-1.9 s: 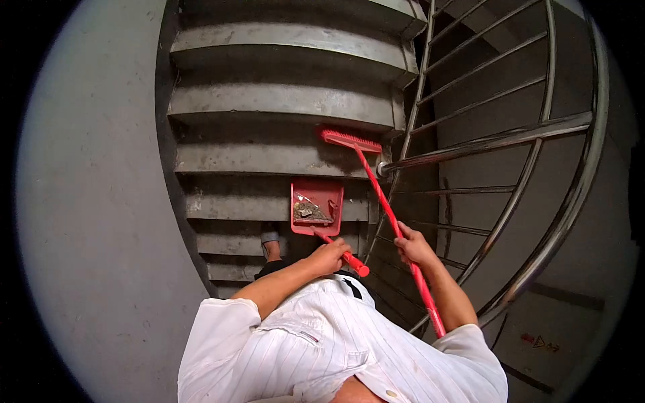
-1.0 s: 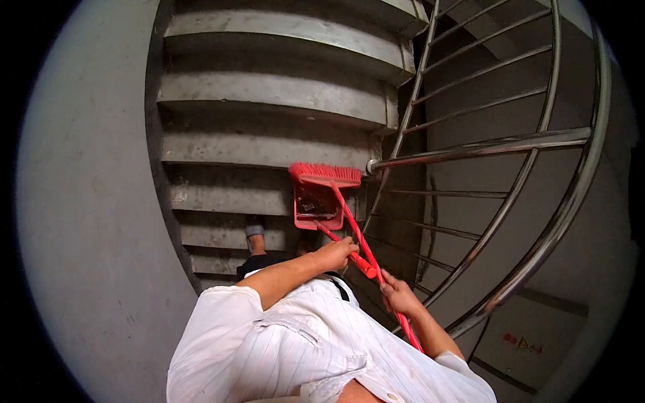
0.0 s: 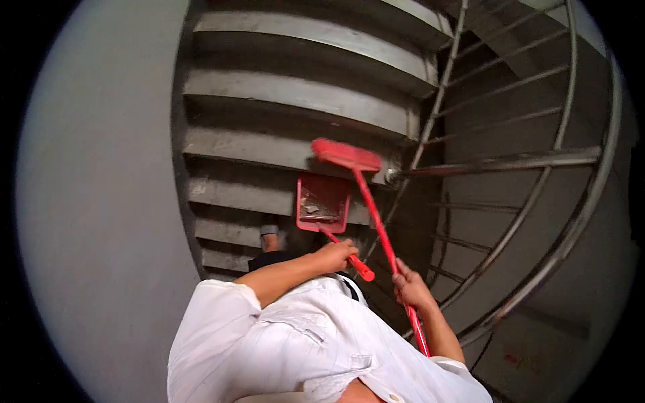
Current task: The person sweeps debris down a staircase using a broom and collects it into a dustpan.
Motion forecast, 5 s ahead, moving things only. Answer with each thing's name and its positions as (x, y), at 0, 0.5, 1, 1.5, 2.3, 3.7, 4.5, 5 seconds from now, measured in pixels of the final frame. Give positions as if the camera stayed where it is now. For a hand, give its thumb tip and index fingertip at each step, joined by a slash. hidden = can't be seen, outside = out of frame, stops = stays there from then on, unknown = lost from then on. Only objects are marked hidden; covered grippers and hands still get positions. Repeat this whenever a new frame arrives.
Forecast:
red broom: (376, 219) (335, 251) (263, 264) (241, 283) (229, 238) (256, 214) (339, 236) (393, 247)
red long-handled dustpan: (322, 207) (289, 230) (241, 286) (230, 330) (214, 332) (207, 289) (256, 262) (269, 261)
left hand: (346, 262)/(354, 258) (319, 279)/(323, 276) (274, 332)/(271, 326) (268, 361)/(265, 357) (245, 365)/(243, 364) (226, 338)/(224, 336) (244, 313)/(245, 311) (251, 313)/(253, 312)
right hand: (394, 277)/(396, 260) (365, 329)/(370, 309) (335, 328)/(326, 300) (304, 298)/(286, 279) (281, 253)/(269, 236) (303, 247)/(297, 228) (367, 278)/(365, 258) (401, 289)/(402, 270)

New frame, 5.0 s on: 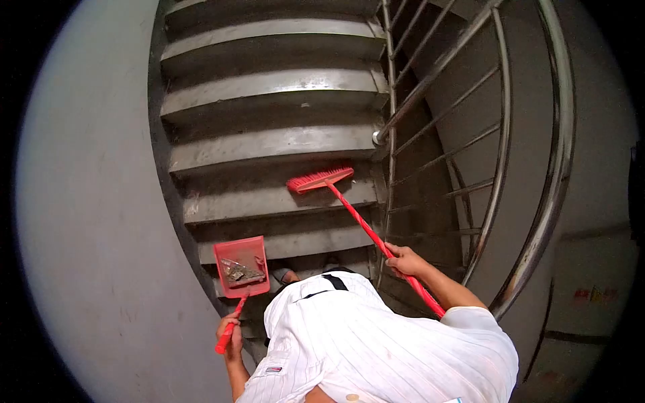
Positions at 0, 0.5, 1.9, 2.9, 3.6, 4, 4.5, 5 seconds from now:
red broom: (360, 220) (403, 207) (372, 220) (385, 225) (402, 222) (402, 222) (399, 214) (421, 209)
red long-handled dustpan: (242, 270) (297, 252) (261, 262) (265, 253) (289, 245) (293, 243) (298, 245) (319, 241)
left hand: (236, 326)/(237, 324) (279, 308)/(280, 308) (245, 311)/(247, 311) (247, 303)/(248, 302) (263, 291)/(262, 290) (267, 291)/(267, 290) (271, 291)/(271, 290) (289, 289)/(289, 286)
right hand: (386, 263)/(383, 243) (424, 247)/(419, 229) (387, 270)/(387, 251) (398, 275)/(400, 257) (407, 271)/(409, 256) (412, 276)/(412, 257) (413, 268)/(412, 247) (428, 247)/(426, 230)

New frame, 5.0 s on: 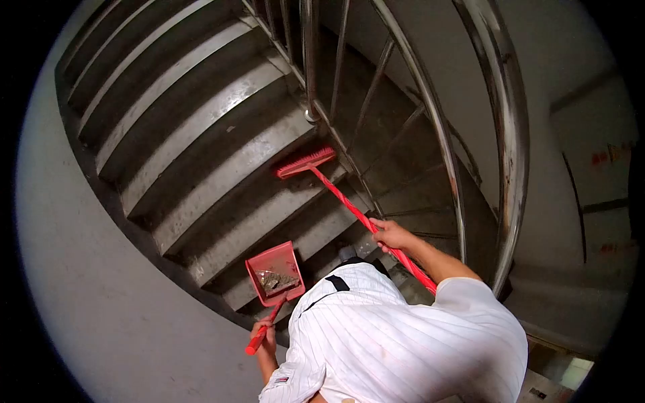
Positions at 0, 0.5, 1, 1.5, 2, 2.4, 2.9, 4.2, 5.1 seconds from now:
red broom: (349, 204) (341, 223) (345, 228) (301, 218) (268, 242) (264, 258) (313, 234) (302, 274) (299, 256)
red long-handled dustpan: (276, 276) (276, 265) (282, 275) (255, 281) (251, 286) (278, 278) (280, 268) (280, 272) (274, 264)
left hand: (271, 326)/(268, 325) (267, 310)/(266, 308) (274, 316)/(275, 314) (258, 318)/(256, 315) (268, 318)/(266, 312) (294, 310)/(292, 304) (302, 294)/(302, 288) (314, 288)/(315, 281) (311, 285)/(312, 277)
right hand: (372, 240)/(368, 219) (364, 271)/(366, 249) (368, 269)/(367, 249) (321, 250)/(319, 228) (299, 279)/(296, 257) (295, 275)/(283, 259) (353, 265)/(348, 245) (352, 312)/(347, 294) (335, 290)/(331, 271)

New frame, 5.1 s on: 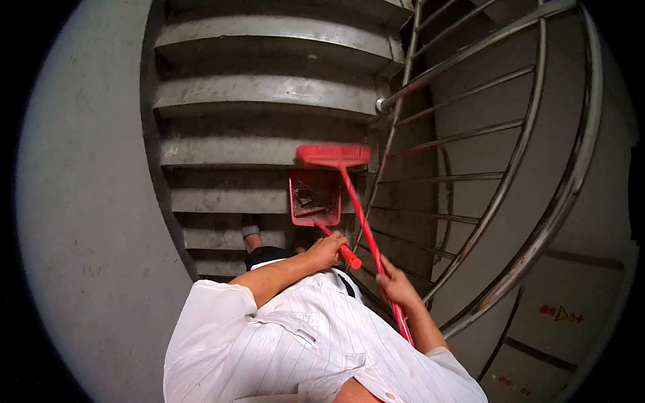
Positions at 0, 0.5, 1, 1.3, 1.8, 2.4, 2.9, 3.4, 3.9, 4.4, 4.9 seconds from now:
red broom: (362, 218) (329, 248) (255, 220) (238, 237) (232, 257) (236, 229) (227, 215) (260, 231) (275, 233) (330, 243) (339, 237)
red long-handled dustpan: (315, 201) (282, 226) (224, 254) (212, 290) (232, 325) (222, 315) (225, 312) (231, 319) (209, 291) (219, 269) (245, 265)
left hand: (340, 252)/(348, 245) (312, 273)/(316, 264) (257, 301)/(258, 297) (261, 335)/(258, 332) (268, 353)/(266, 353) (257, 349)/(254, 348) (259, 347)/(257, 347) (261, 351)/(260, 352) (228, 331)/(227, 330) (224, 315)/(224, 314) (240, 309)/(240, 307)
right hand: (378, 278)/(381, 255) (361, 320)/(363, 295) (315, 285)/(309, 253) (309, 271)/(292, 244) (279, 263)/(263, 248) (291, 236)/(276, 221) (275, 220)/(262, 206) (322, 251)/(310, 229) (318, 266)/(312, 245) (355, 289)/(355, 267) (361, 279)/(359, 258)

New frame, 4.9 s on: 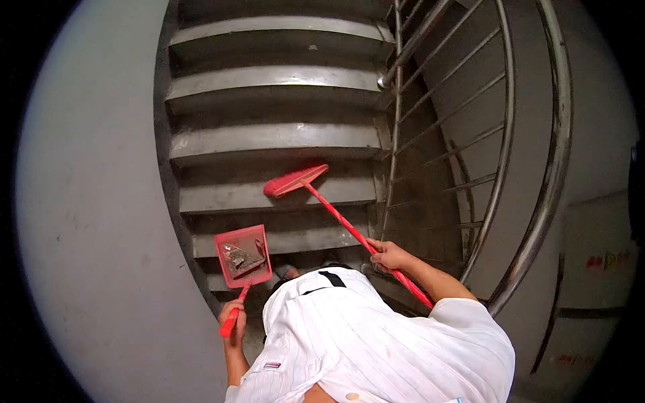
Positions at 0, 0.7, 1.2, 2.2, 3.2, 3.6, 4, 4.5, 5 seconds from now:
red broom: (341, 219) (367, 211) (373, 212) (373, 214) (367, 225) (341, 213) (368, 222) (363, 213) (363, 221)
red long-handled dustpan: (244, 260) (276, 246) (273, 241) (275, 239) (275, 240) (276, 241) (278, 238) (308, 233) (334, 220)
left hand: (241, 310)/(241, 308) (256, 292)/(256, 291) (256, 289)/(257, 286) (256, 285)/(257, 281) (254, 285)/(255, 281) (258, 286)/(259, 283) (267, 282)/(269, 278) (313, 280)/(315, 273) (353, 272)/(361, 265)
right hand: (373, 259)/(366, 240) (384, 255)/(382, 234) (387, 255)/(388, 236) (385, 262)/(386, 243) (382, 276)/(382, 255) (367, 251)/(358, 231) (390, 269)/(387, 246) (376, 256)/(379, 241) (384, 270)/(383, 254)

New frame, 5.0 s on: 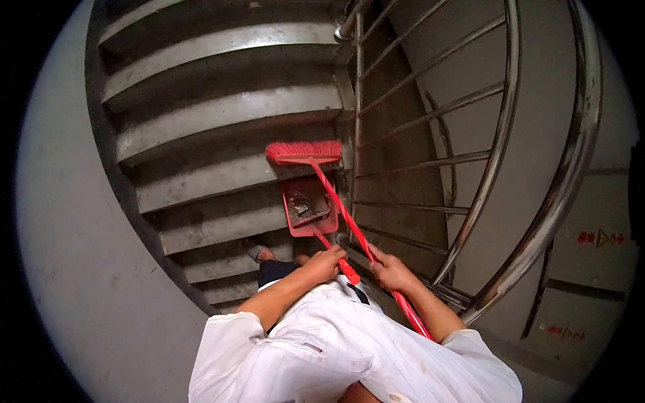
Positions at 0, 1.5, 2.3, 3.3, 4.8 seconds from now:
red broom: (343, 211) (328, 223) (319, 262) (213, 219) (354, 200)
red long-handled dustpan: (309, 210) (271, 225) (278, 233) (233, 264) (292, 236)
left hand: (338, 266)/(345, 257) (308, 275)/(312, 266) (312, 279)/(315, 272) (270, 309)/(271, 304) (300, 290)/(300, 282)
right hand: (372, 266)/(370, 245) (376, 292)/(369, 266) (366, 330)/(361, 307) (250, 235)/(231, 221) (385, 253)/(377, 228)

